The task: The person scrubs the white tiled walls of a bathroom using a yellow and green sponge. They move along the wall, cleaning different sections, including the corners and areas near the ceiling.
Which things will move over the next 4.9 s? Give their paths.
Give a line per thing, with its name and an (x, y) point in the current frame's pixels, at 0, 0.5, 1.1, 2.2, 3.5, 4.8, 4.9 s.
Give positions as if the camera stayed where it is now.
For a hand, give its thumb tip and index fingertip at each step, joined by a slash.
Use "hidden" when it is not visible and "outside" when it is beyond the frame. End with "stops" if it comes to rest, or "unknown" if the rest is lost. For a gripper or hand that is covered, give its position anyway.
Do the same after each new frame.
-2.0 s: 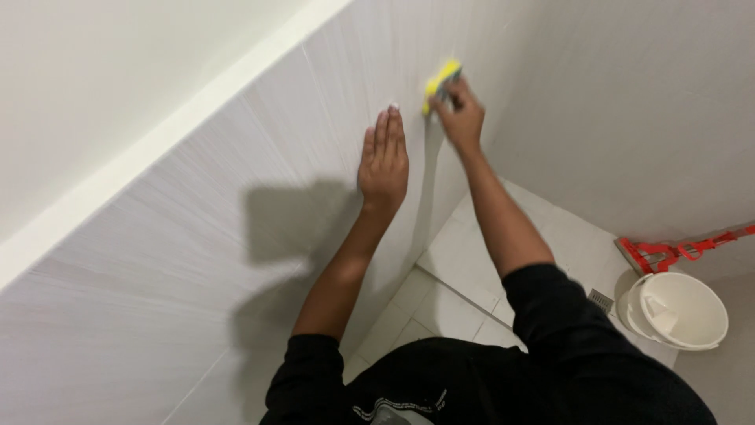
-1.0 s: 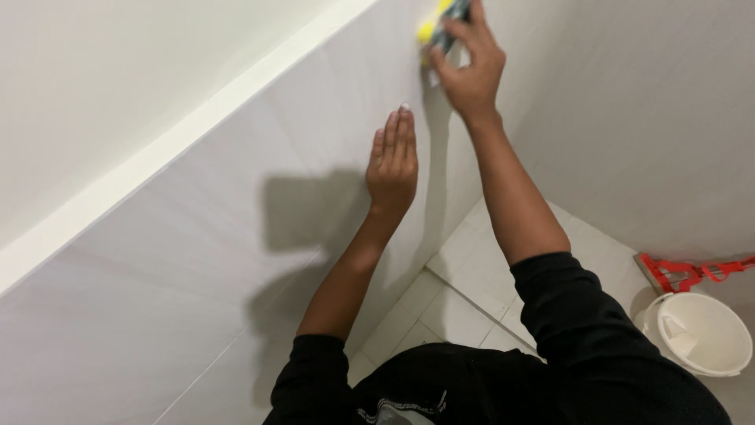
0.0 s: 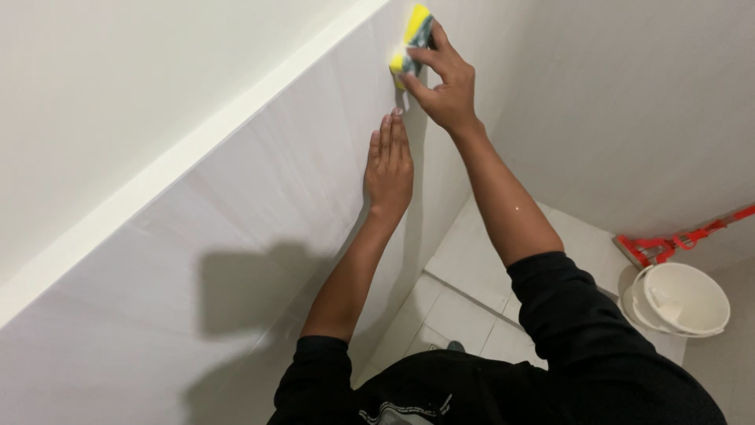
yellow and green sponge: (412, 42) (415, 58) (435, 71) (450, 109) (470, 95) (377, 133) (367, 138)
left hand: (397, 144)/(399, 116) (392, 151)/(394, 125) (402, 152)/(401, 126) (430, 119)/(435, 98) (458, 102)/(458, 79) (349, 160)/(341, 133) (343, 171)/(333, 144)
right hand: (405, 69)/(412, 46) (409, 77)/(415, 56) (420, 94)/(428, 76) (442, 115)/(447, 109) (466, 98)/(468, 102) unknown

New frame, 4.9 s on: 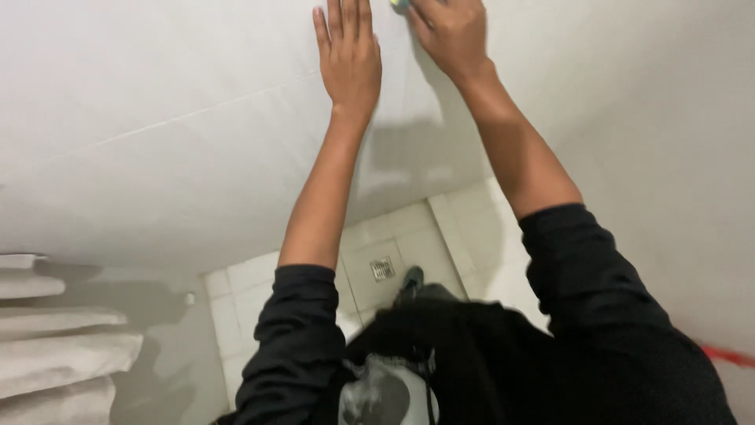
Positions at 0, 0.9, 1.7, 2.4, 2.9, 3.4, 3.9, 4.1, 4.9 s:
yellow and green sponge: (400, 4) (385, 19) outside (381, 27) (390, 7) outside outside outside outside
left hand: (364, 31)/outside (363, 77)/(337, 19) (376, 87)/(360, 36) (371, 82)/(350, 38) (384, 60)/(340, 34) (448, 52)/(400, 49) (477, 38)/(432, 27) (483, 50)/(446, 25) (574, 13)/outside
right hand: (414, 0)/outside (387, 38)/(382, 33) (398, 13)/outside (378, 49)/(372, 30) (394, 28)/(383, 15) outside outside outside outside

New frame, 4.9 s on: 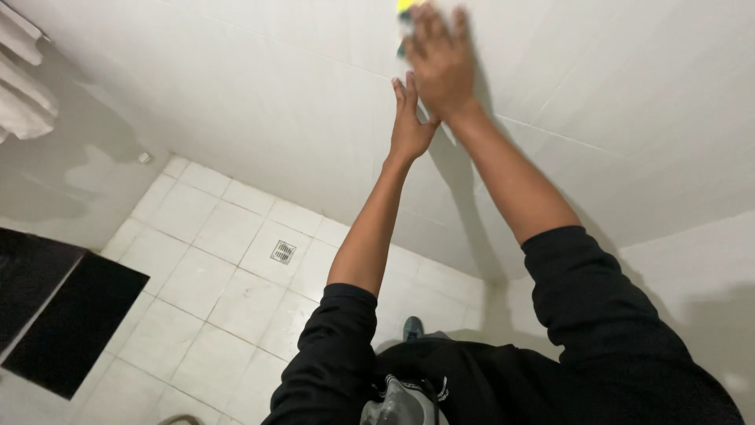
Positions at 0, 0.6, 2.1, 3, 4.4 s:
yellow and green sponge: (408, 25) (450, 45) (456, 77) (476, 60) hidden
left hand: (440, 114)/(407, 72) (444, 92)/(439, 64) (448, 95)/(452, 82) (465, 84)/(471, 71) unknown
right hand: (405, 43)/(405, 36) (448, 58)/(445, 49) (480, 95)/(470, 82) (493, 88)/(485, 72) unknown

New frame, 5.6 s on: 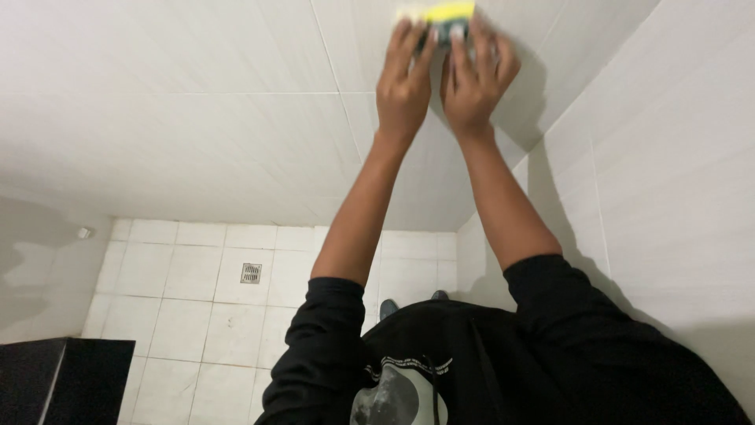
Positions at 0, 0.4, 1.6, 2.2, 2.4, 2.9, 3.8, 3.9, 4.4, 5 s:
yellow and green sponge: (439, 22) hidden (469, 56) (541, 40) (525, 44) (569, 42) (579, 15) (586, 11) (576, 23) outside
left hand: (422, 50)/(436, 30) (389, 11)/(408, 9) (460, 84)/(463, 69) (522, 67)/(528, 58) (514, 63)/(519, 59) (549, 49)/(557, 46) (566, 33)/(570, 22) (570, 27)/(574, 17) (558, 40)/(568, 32) (583, 6)/outside
right hand: (451, 46)/(455, 29) (452, 11)/outside (465, 80)/(480, 65) (529, 65)/(555, 49) (518, 73)/(539, 52) (552, 58)/(584, 44) (567, 38)/(589, 19) (570, 34)/(594, 14) (564, 46)/(587, 31) (591, 7)/outside

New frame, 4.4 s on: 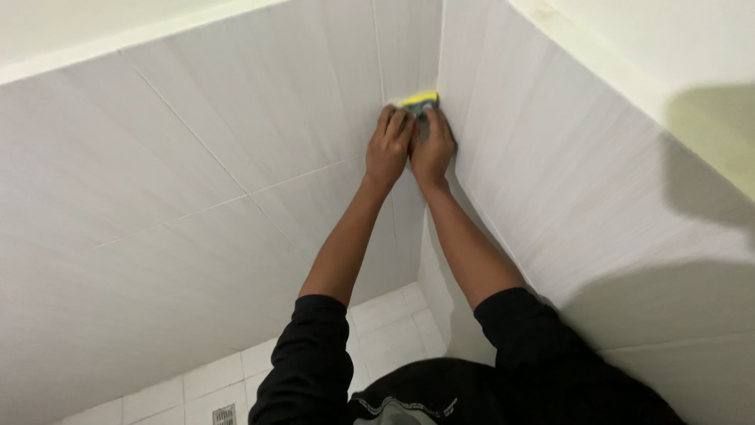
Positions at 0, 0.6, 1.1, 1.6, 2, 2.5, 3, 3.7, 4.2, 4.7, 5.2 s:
yellow and green sponge: (418, 106) (423, 75) (425, 68) (424, 90) (421, 99) (426, 87) (418, 62) (375, 133) (331, 190) (294, 192) (227, 235)
left hand: (411, 121)/(414, 114) (415, 98)/(415, 87) (415, 91)/(416, 79) (416, 107)/(420, 98) (415, 114)/(419, 106) (417, 106)/(420, 96) (410, 94)/(413, 81) (376, 154)/(377, 147) (335, 203)/(333, 202) (301, 205)/(296, 204) (244, 244)/(237, 246)
right hand: (418, 121)/(428, 108) (422, 95)/(434, 80) (422, 86)/(437, 72) (427, 104)/(435, 88) (424, 111)/(433, 97) (426, 103)/(438, 87) (423, 86)/(434, 69) (384, 139)/(385, 127) (338, 197)/(335, 189) (300, 198)/(297, 192) (231, 243)/(226, 239)

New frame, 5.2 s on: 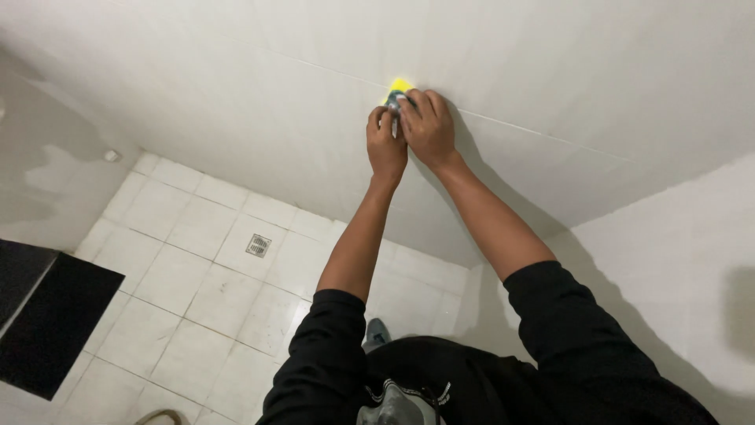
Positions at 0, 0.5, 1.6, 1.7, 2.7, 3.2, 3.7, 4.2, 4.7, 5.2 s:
yellow and green sponge: (398, 97) (339, 88) (275, 72) (271, 73) (218, 47) (172, 30) (140, 22) (119, 13) (117, 15) (104, 4)
left hand: (399, 116)/(394, 113) (348, 109)/(341, 104) (299, 100)/(284, 85) (295, 99)/(279, 83) (245, 77)/(231, 58) (198, 62)/(188, 37) (167, 57)/(154, 34) (139, 52)/(128, 17) (132, 48)/(122, 13) (111, 25)/(103, 8)
right hand: (400, 105)/(400, 99) (337, 94)/(339, 93) (275, 81)/(271, 76) (270, 80)/(265, 74) (233, 68)/(219, 49) (178, 37)/(167, 25) (145, 33)/(137, 20) (123, 26)/(117, 11) (120, 26)/(121, 11) (104, 9)/(113, 10)

